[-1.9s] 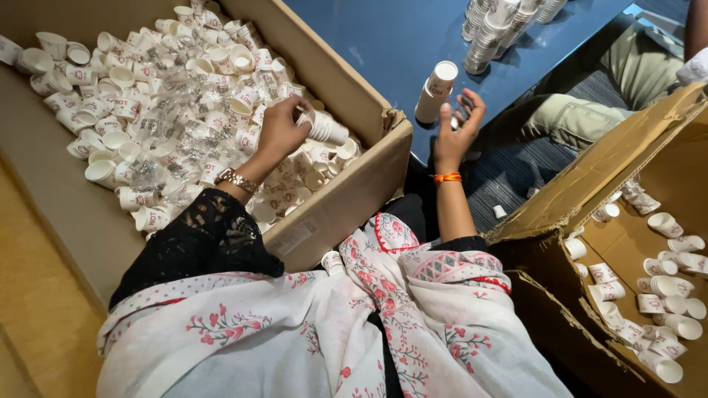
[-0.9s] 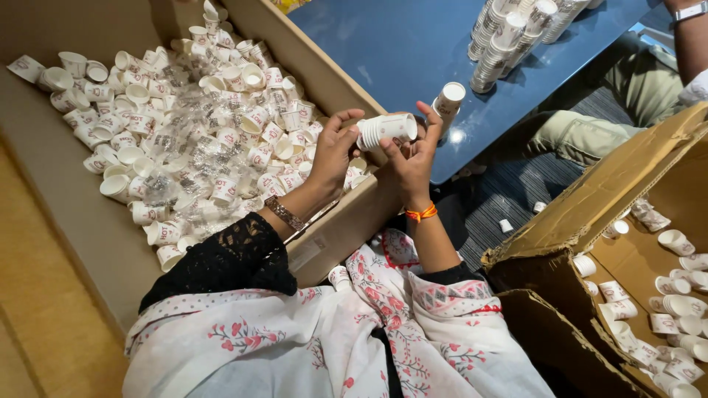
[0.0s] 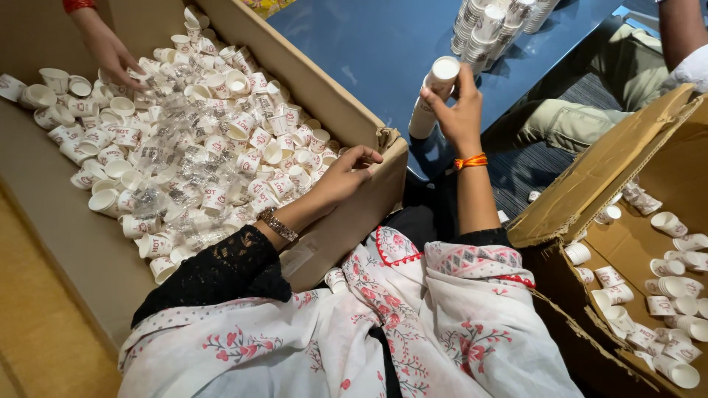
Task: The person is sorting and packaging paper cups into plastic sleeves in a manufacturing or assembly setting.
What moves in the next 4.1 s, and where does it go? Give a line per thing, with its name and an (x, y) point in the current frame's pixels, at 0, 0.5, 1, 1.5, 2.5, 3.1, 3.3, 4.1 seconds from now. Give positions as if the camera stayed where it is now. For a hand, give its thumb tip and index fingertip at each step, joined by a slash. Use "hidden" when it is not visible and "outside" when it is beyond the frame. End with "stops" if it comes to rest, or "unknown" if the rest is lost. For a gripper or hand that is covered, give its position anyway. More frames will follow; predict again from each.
short stack of paper cups: (441, 80) (441, 84) (481, 63) (449, 73) (437, 79) (462, 74) (453, 72) hidden
tall stack of paper cups: (426, 113) (426, 113) (426, 113) (426, 113) (420, 116) (426, 104) (424, 104) (428, 92)
left hand: (371, 174)/(379, 161) (371, 174)/(379, 162) (371, 174)/(381, 161) (372, 173)/(381, 161) (431, 107)/(432, 75) (439, 117)/(430, 92) (439, 118)/(428, 97) (398, 111)/(398, 74)
right hand: (426, 87)/(444, 70) (429, 90)/(442, 69) (479, 71)/(487, 49) (437, 84)/(450, 60) (427, 82)/(441, 67) (450, 78)/(479, 55) (438, 76)/(468, 50) (372, 103)/(369, 74)

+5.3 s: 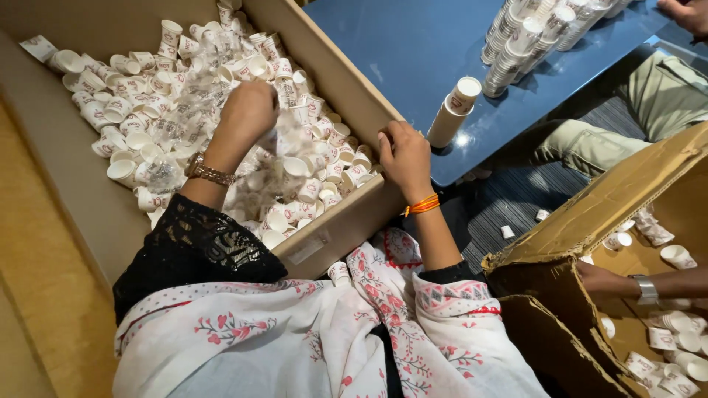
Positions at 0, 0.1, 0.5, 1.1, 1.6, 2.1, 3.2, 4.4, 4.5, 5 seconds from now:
tall stack of paper cups: (454, 113) (454, 113) (454, 113) (454, 113) (454, 113) (454, 113) (454, 113) (393, 94) (393, 76) (384, 70)
clear plastic sleeve: (271, 144) (302, 127) (348, 146) (388, 133) (537, 162) (466, 207) (480, 68) (403, 81) (404, 59) (401, 60)
left hand: (271, 108)/(267, 109) (297, 89)/(286, 89) (360, 95)/(347, 94) (367, 121)/(371, 101) (453, 140)/(451, 117) (460, 124)/(463, 125) (449, 96)/(453, 106) (336, 76)/(350, 79) (340, 84)/(348, 83) (356, 96)/(339, 79)
right hand: (382, 135)/(386, 133) (384, 133)/(386, 128) (364, 150)/(370, 125) (393, 143)/(399, 141) (459, 120)/(469, 108) (462, 133)/(472, 138) (478, 106)/(469, 129) (377, 84)/(384, 92) (372, 97)/(379, 100) (373, 93)/(377, 100)

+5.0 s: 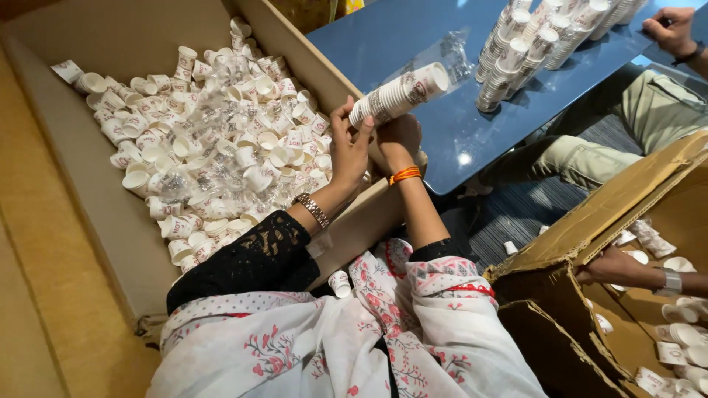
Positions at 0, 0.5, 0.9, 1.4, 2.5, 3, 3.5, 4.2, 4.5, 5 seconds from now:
tall stack of paper cups: (398, 95) (406, 112) (396, 143) (352, 176) (350, 148) (343, 176) (347, 167) (383, 162) (488, 99) (505, 62)
clear plastic sleeve: (409, 87) (418, 109) (412, 145) (349, 183) (349, 152) (343, 176) (347, 169) (382, 164) (487, 100) (505, 63)
left hand: (370, 120)/(353, 105) (368, 125)/(359, 94) (358, 107)/(355, 108) (368, 118)/(350, 105) (343, 118)/(346, 119) (349, 116)/(353, 121) (341, 128)/(344, 128) (369, 122)/(378, 123) (407, 189)/(418, 154) (400, 185)/(417, 152)
right hand: (383, 118)/(387, 123) (388, 117)/(390, 111) (364, 126)/(385, 125) (370, 107)/(383, 120) (357, 122)/(367, 120) (361, 122)/(369, 121) (348, 142)/(353, 131) (372, 159)/(385, 133) (457, 119)/(497, 111) (472, 88)/(523, 81)

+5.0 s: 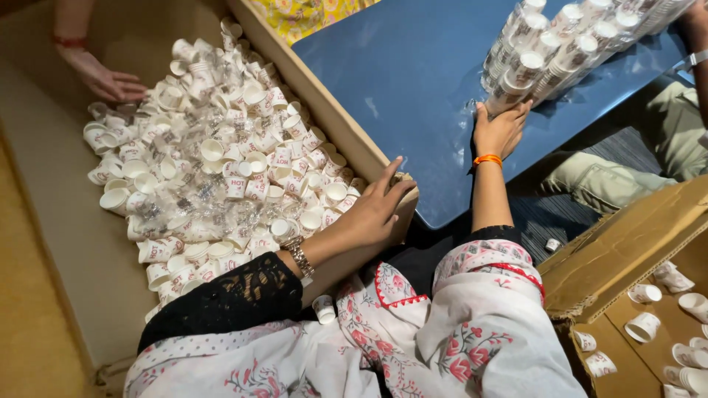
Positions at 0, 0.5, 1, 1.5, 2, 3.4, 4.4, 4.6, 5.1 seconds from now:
tall stack of paper cups: (514, 83) (515, 110) stops
clear plastic sleeve: (514, 83) (515, 110) stops
small stack of nested paper cups: hidden hidden hidden (322, 154) (351, 156) (340, 172) stops
left hand: (395, 216)/(414, 183) (381, 176)/(384, 154) (300, 191)/(307, 175) (324, 163)/(321, 142) (340, 165)/(341, 139) (323, 169)/(323, 149) (320, 150)/(331, 134) (324, 160)/(335, 131) (321, 152)/(324, 115)
right hand: (477, 105)/(532, 100) (382, 141)/(385, 130) (332, 188)/(330, 178) (327, 183)/(329, 145) (343, 166)/(348, 140) (341, 192)/(341, 139) (340, 188)/(332, 145) (339, 190)/(333, 147) (332, 181)/(339, 149)

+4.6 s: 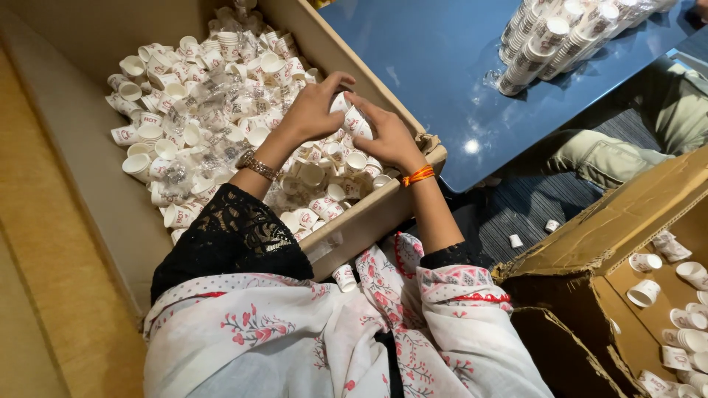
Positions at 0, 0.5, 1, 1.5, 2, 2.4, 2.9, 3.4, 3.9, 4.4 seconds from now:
small stack of nested paper cups: (356, 122) (356, 120) (360, 122) (358, 131) (359, 116) (372, 105) (360, 119) (358, 128) (358, 116) (356, 125)
left hand: (340, 111)/(351, 81) (337, 105)/(341, 66) (330, 79)/(331, 59) (311, 131)/(314, 115) (352, 110)/(361, 93) (369, 98)/(368, 108) (314, 140)/(306, 131) (304, 133)/(297, 112) (352, 97)/(362, 106) (327, 150)/(321, 140)
right hand: (355, 139)/(350, 95) (348, 130)/(356, 99) (348, 131)/(362, 105) (349, 144)/(356, 121) (350, 125)/(362, 88) (363, 114)/(377, 74) (349, 130)/(359, 109) (349, 141)/(356, 119) (351, 128)/(358, 95) (348, 135)/(353, 110)

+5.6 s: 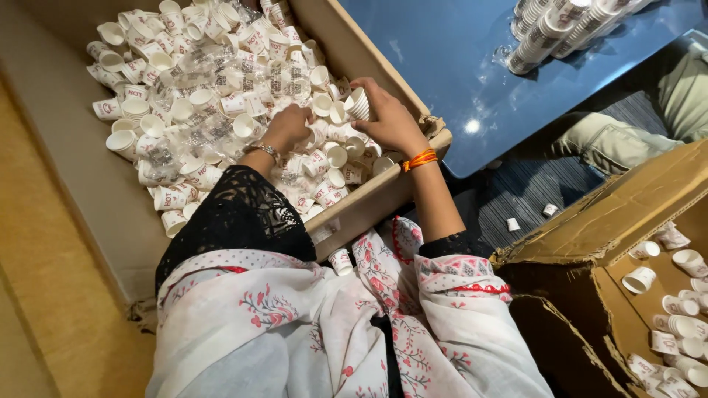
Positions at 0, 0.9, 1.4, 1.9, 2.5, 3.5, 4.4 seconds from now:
small stack of nested paper cups: (357, 105) (349, 119) (363, 94) (367, 93) (362, 104) (352, 109) (364, 95)
left hand: (307, 129)/(311, 117) (342, 121)/(330, 132) (368, 78)/(362, 66) (361, 158)/(354, 126) (321, 125)/(327, 115) (334, 47)/(337, 39) (336, 48)/(330, 62)
right hand: (353, 126)/(355, 84) (351, 140)/(335, 90) (355, 120)/(373, 75) (355, 108)/(370, 67) (355, 121)/(364, 84) (345, 131)/(353, 86) (352, 115)/(364, 67)

